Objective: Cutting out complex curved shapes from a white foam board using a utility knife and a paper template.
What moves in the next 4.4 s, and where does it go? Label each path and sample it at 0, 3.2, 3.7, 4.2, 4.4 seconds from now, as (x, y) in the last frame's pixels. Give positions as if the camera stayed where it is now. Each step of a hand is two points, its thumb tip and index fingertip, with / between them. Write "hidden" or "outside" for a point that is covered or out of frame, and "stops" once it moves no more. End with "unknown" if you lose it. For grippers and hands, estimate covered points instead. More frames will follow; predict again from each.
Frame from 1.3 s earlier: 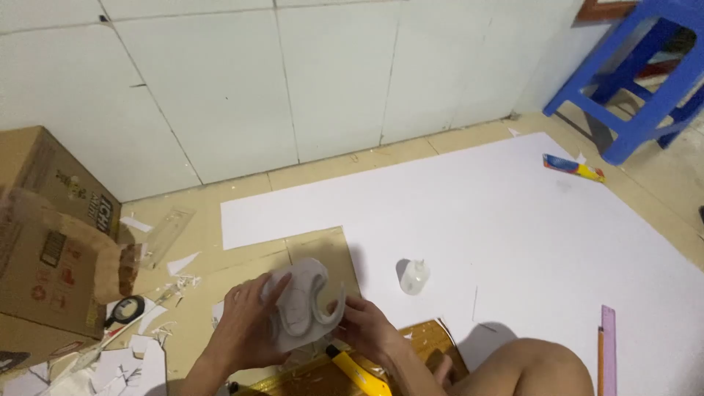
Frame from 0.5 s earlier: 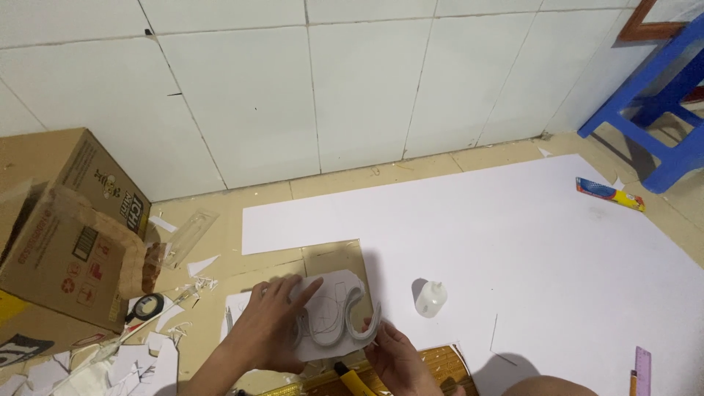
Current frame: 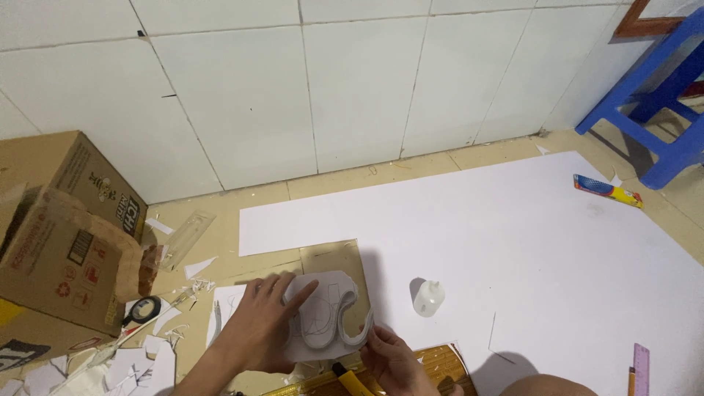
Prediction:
white cable with inline switch: (128, 335) (128, 335) (65, 333) (169, 277) (159, 265)
left hand: (288, 366)/(315, 282) (291, 358)/(310, 283) (181, 302)/(182, 293) (203, 313)/(212, 293) (214, 313)/(223, 299)

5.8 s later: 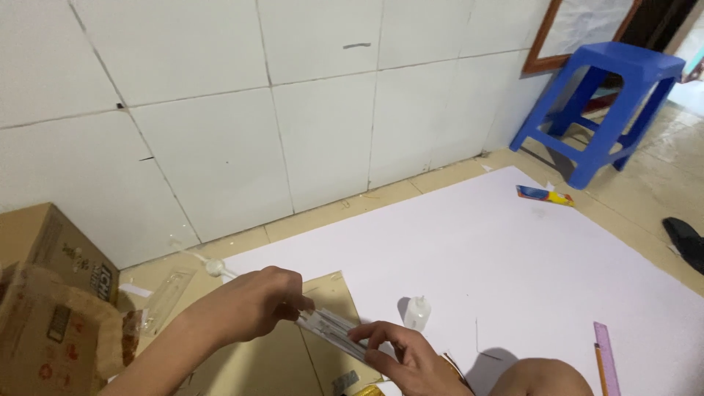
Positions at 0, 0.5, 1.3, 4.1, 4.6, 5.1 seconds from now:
white foam board piece with curved strips: (339, 334) (342, 332) (341, 333) (295, 352) (291, 358) (283, 359)
yellow and black utility knife: hidden hidden hidden outside (363, 374) (373, 362)
white cable with inline switch: (217, 267) (228, 270) (230, 278) outside stops
left hand: (293, 313)/(307, 313) (304, 304)/(314, 307) (306, 314)/(304, 326) outside/(277, 334) outside/(264, 342) (304, 387)/(253, 348)
right hand: (370, 353)/(371, 361) (373, 352)/(376, 362) (373, 357)/(379, 365) outside (358, 383)/(360, 370) (372, 373)/(366, 343)

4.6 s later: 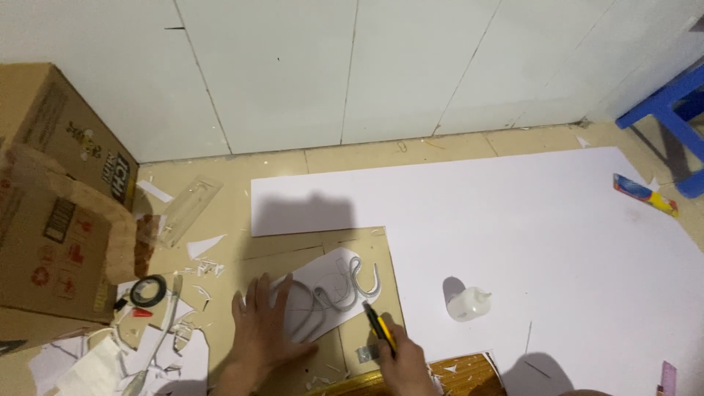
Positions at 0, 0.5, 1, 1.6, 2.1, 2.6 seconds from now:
white foam board piece with curved strips: (313, 299) (304, 299) (296, 308) stops
yellow and black utility knife: (381, 328) (397, 323) (360, 298) stops
left hand: (314, 348)/(288, 277) (323, 332)/(275, 280) (326, 301)/(326, 293) (333, 301)/(310, 266) stops
right hand: (380, 344)/(383, 329) (401, 341)/(399, 307) (369, 318)/(356, 285) (366, 304)/(358, 279) (364, 306)/(359, 282) (361, 315)/(359, 290)

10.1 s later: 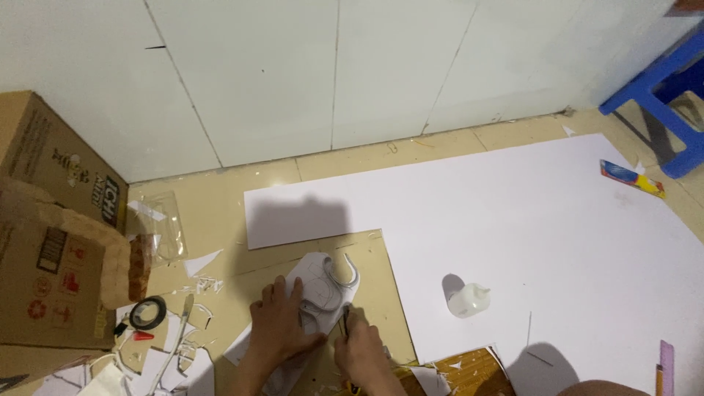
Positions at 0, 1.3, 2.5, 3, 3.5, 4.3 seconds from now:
white foam board piece with curved strips: (297, 319) (292, 310) (289, 309) (288, 309) (284, 312) (294, 318)
yellow and black utility knife: (344, 324) (371, 370) (341, 355) (347, 355) (366, 351) outside
left hand: (323, 338)/(296, 281) (304, 347)/(321, 289) (295, 346)/(320, 291) (289, 345)/(318, 291) (288, 342)/(317, 290) (283, 358)/(318, 286)
right hand: (346, 341)/(346, 318) (381, 354)/(374, 360) (357, 360)/(347, 329) (361, 366)/(342, 340) (389, 352)/(360, 336) outside/(372, 383)

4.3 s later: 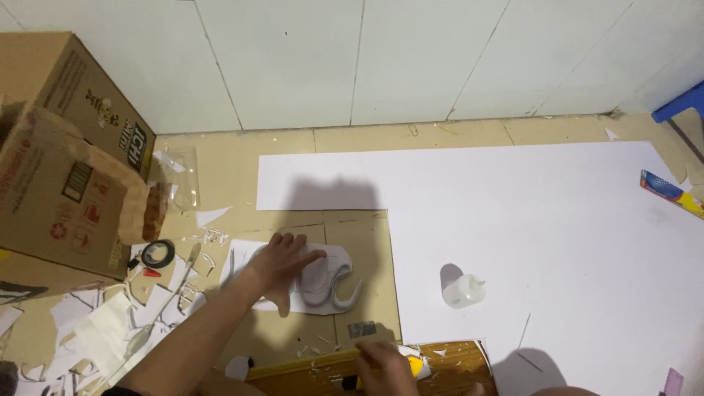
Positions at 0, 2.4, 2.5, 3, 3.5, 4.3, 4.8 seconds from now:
white foam board piece with curved strips: (293, 277) (296, 292) (300, 289) (286, 283) stops
yellow and black utility knife: (385, 372) (374, 384) (374, 384) (344, 361) (334, 327) (346, 323) (345, 321)
left hand: (279, 312)/(320, 252) (298, 332)/(317, 260) (295, 332)/(315, 259) (300, 327)/(318, 257) (287, 338)/(316, 256) stops
right hand: (360, 365)/(357, 350) (376, 392)/(367, 356) outside/(386, 354) (384, 368)/(382, 362) (393, 333)/(369, 311) (380, 326)/(373, 310) (381, 324)/(370, 305)

